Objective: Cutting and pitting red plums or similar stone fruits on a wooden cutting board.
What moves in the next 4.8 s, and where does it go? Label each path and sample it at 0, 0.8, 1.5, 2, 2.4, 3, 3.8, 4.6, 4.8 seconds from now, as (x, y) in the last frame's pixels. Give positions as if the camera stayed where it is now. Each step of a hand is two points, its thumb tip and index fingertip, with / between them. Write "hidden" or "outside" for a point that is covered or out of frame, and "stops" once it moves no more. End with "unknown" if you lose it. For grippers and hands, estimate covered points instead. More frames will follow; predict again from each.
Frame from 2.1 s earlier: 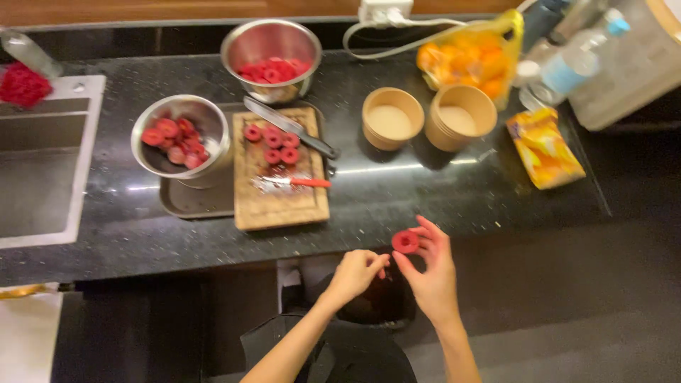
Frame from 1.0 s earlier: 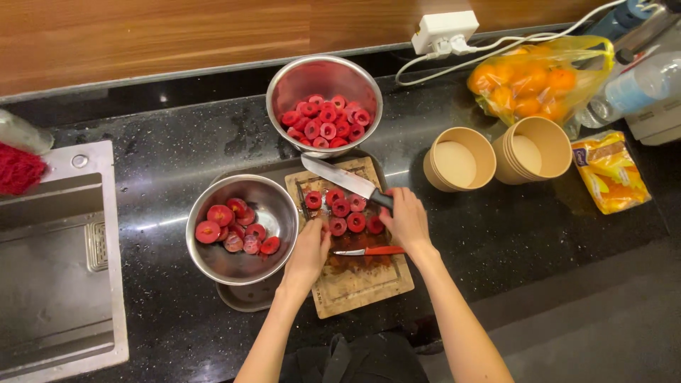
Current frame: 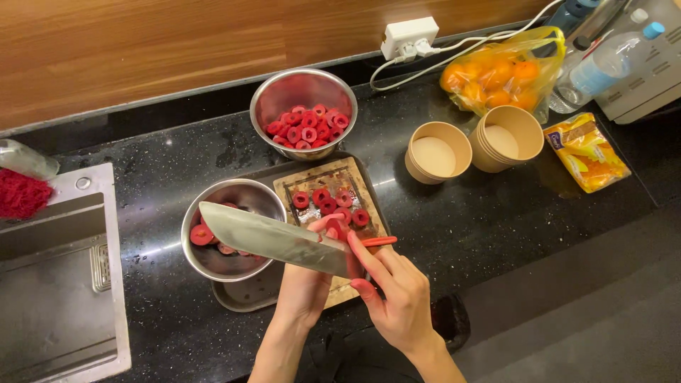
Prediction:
large kitchen knife with black handle: (293, 244) (435, 273) outside outside outside outside outside outside outside
pitted red plum half: (335, 229) (449, 269) outside outside outside outside outside outside outside
left hand: (330, 238)/(335, 220) (451, 286)/(448, 259) outside/(630, 370) outside outside/(651, 370) outside outside outside outside
right hand: (349, 278)/(354, 233) (487, 326)/(485, 282) outside outside outside outside outside outside outside

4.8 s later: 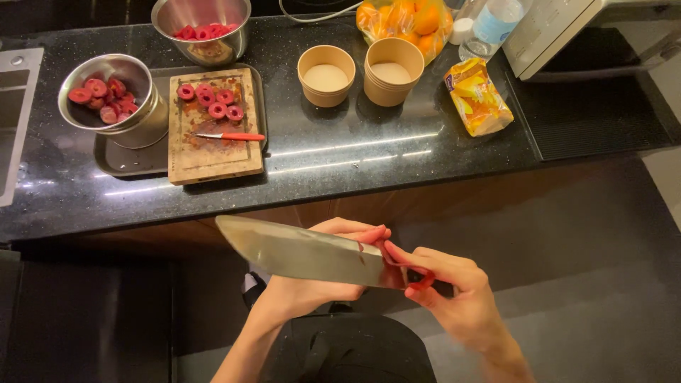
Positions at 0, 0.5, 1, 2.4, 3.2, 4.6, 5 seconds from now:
large kitchen knife with black handle: (319, 257) (315, 270) (324, 261) (329, 260) (319, 259) (319, 254) (320, 248)
left hand: (362, 287)/(377, 227) (362, 256)/(382, 225) (362, 265)/(388, 224) (376, 286)/(372, 235) (372, 270)/(371, 222) (376, 276)/(371, 225) (378, 277)/(371, 230)
right hand: (401, 293)/(394, 243) (402, 296)/(400, 239) (413, 290)/(405, 250) (412, 302)/(400, 249) (399, 293)/(396, 239) (400, 289)/(403, 234) (402, 287)/(402, 239)

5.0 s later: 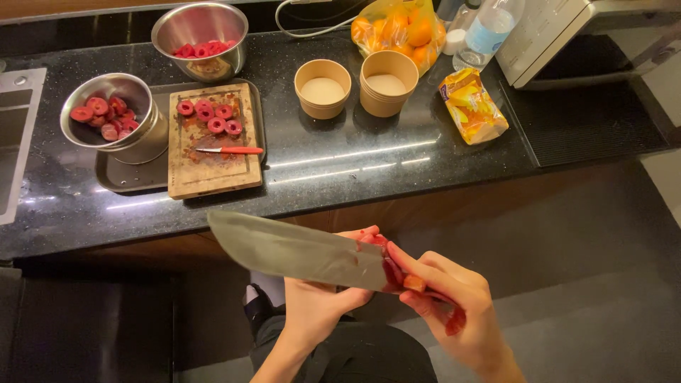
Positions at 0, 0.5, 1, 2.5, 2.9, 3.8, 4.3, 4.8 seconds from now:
large kitchen knife with black handle: (314, 256) (312, 275) (312, 276) (329, 242) (407, 196) (358, 193) (254, 121) (279, 134)
pitted red plum half: (373, 242) (375, 249) (377, 250) (374, 243) (370, 251) (132, 193) (138, 72) hidden
left hand: (372, 284)/(365, 238) (373, 278)/(375, 236) (372, 294)/(368, 237) (374, 276)/(365, 236) (369, 265)/(357, 234) (120, 194)/(122, 182) (152, 78)/(142, 65) (196, 67)/(193, 61)
right hand: (397, 294)/(395, 246) (398, 303)/(393, 251) (406, 304)/(400, 251) (401, 299)/(399, 257) (412, 252)/(393, 226) (372, 229)/(374, 207) (254, 155)/(272, 135) (265, 164)/(287, 151)

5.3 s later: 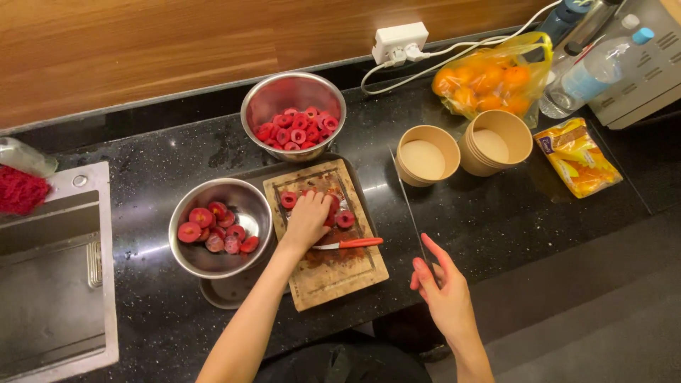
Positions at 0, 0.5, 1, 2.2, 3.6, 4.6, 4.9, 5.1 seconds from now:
large kitchen knife with black handle: (413, 218) (400, 319) outside outside outside outside stops
pitted red plum half: (328, 219) (445, 292) (563, 376) outside outside outside outside outside
left hand: (326, 228)/(329, 200) (432, 295)/(428, 263) (552, 382)/(520, 334) outside/(587, 380) outside outside outside outside
right hand: (416, 263)/(423, 236) (471, 354)/(471, 301) outside outside outside outside outside outside

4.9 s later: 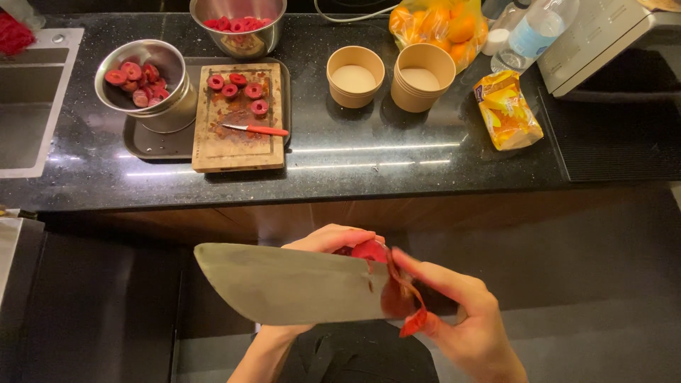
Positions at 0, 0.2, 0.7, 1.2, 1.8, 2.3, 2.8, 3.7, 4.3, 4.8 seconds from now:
large kitchen knife with black handle: (311, 285) (313, 285) (301, 269) (306, 285) (300, 273) (303, 278) (317, 263) (312, 255) (303, 270) (313, 260)
pitted red plum half: (369, 253) (370, 256) (370, 243) (367, 252) (369, 248) (370, 249) (369, 256) (373, 243) (377, 248) (379, 244)
left hand: (357, 272)/(367, 235) (350, 281)/(368, 240) (366, 267)/(368, 224) (358, 278)/(366, 234) (367, 285)/(370, 234) (367, 299)/(368, 236) (363, 292)/(361, 246) (371, 286)/(366, 228) (365, 266)/(372, 228) (371, 290)/(373, 230)
right hand: (402, 315)/(399, 253) (405, 321)/(396, 257) (399, 299)/(396, 248) (395, 320)/(394, 254) (392, 310)/(392, 254) (400, 308)/(391, 251) (410, 306)/(395, 260) (402, 303)/(390, 243) stops

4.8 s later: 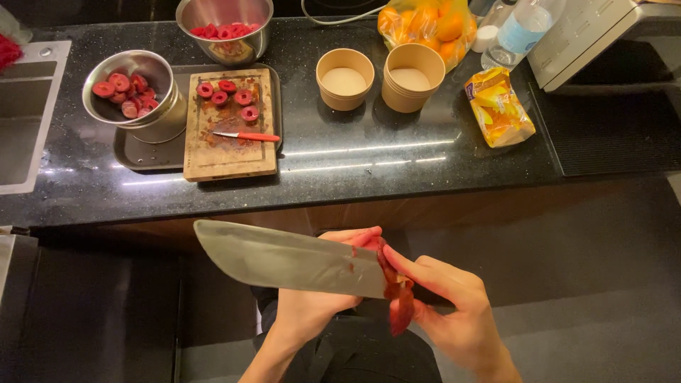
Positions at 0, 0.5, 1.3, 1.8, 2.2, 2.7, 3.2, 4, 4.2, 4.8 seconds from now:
large kitchen knife with black handle: (306, 263) (301, 276) (312, 257) (307, 275) (398, 194) (391, 258) (385, 265) (378, 272) (380, 262) (391, 248)
pitted red plum half: (372, 244) (373, 249) (373, 246) (369, 251) (353, 251) (258, 208) (164, 128) (188, 127) (294, 210) (376, 262)
left hand: (367, 290)/(366, 230) (361, 270)/(366, 226) (370, 288)/(360, 238) (360, 272)/(366, 232) (350, 265)/(349, 226) (240, 210)/(256, 190) (144, 125)/(164, 117) (171, 108)/(204, 128) (295, 203)/(306, 209) (374, 270)/(380, 261)
right hand: (396, 303)/(389, 245) (395, 305)/(387, 253) (400, 307)/(387, 250) (391, 314)/(396, 276) (408, 270)/(394, 243) (400, 276)/(411, 249) (396, 272)/(399, 265) (386, 284)/(388, 285) (380, 274)/(392, 282) (395, 273)/(409, 259)

